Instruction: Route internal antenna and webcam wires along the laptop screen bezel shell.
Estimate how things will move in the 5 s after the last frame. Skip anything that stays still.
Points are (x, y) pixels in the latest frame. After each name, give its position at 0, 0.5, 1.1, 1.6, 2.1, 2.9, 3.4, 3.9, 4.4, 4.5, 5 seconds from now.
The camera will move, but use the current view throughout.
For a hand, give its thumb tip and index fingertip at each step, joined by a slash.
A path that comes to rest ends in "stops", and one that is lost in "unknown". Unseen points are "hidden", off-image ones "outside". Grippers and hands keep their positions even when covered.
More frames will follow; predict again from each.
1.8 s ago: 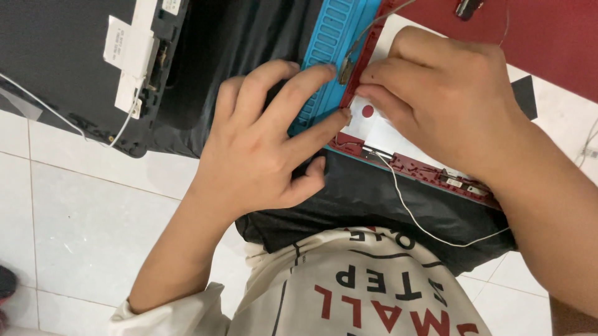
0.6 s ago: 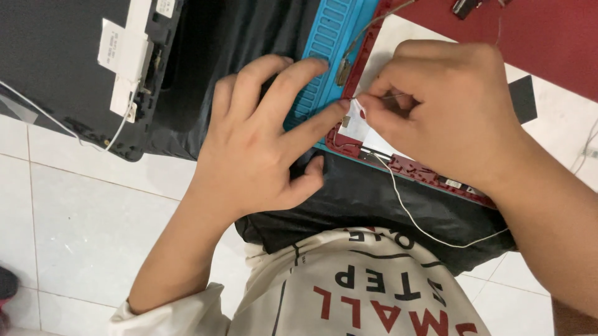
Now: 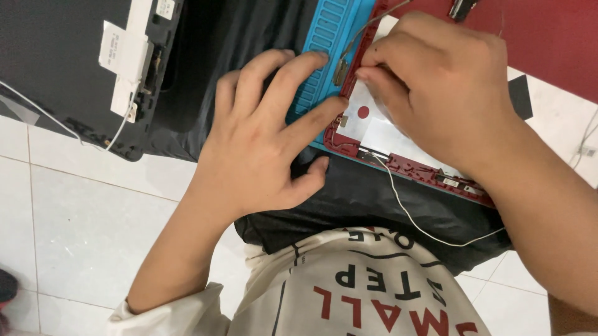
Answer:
thin gray webcam cable with connector: (357, 73) (357, 63) (368, 55) (378, 48) (375, 40) (380, 31) (381, 23) (388, 11) (385, 5) stops
left hand: (323, 161)/(335, 109) (328, 162)/(336, 110) (326, 162)/(336, 110) (349, 148)/(356, 91) (343, 133)/(367, 69) (348, 131)/(373, 43) (355, 130)/(369, 40) (358, 134)/(376, 46) (370, 110)/(375, 21) (369, 106)/(377, 15) (376, 111)/(378, 20)
right hand: (362, 73)/(380, 68) (363, 68)/(372, 62) (372, 48)/(384, 46) (389, 46)/(398, 47) (394, 43)/(403, 42) (387, 31)/(398, 27) (413, 30)/(416, 23) (409, 11)/(407, 1) (403, 6)/outside (402, 4)/outside (409, 14)/(409, 0)

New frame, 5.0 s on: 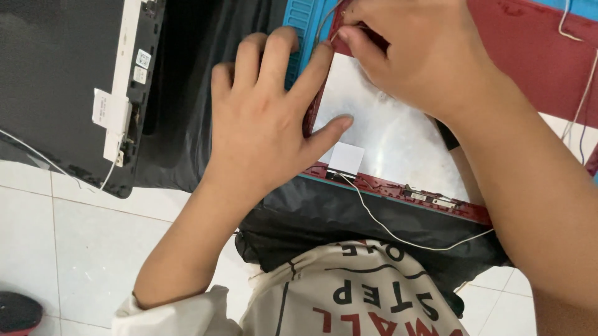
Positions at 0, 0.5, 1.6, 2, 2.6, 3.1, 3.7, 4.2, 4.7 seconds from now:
thin gray webcam cable with connector: (336, 32) (333, 27) (332, 7) outside outside outside outside outside outside
left hand: (342, 123)/(328, 46) (344, 120)/(332, 41) (345, 122)/(326, 35) (348, 120)/(330, 33) (349, 119)/(321, 33) (349, 119)/(324, 24) (342, 119)/(331, 36) (340, 94)/(334, 18) (356, 96)/(333, 5)
right hand: (362, 37)/(360, 26) (357, 25)/(360, 19) (339, 21)/(350, 0) (351, 8)/outside outside outside outside outside outside

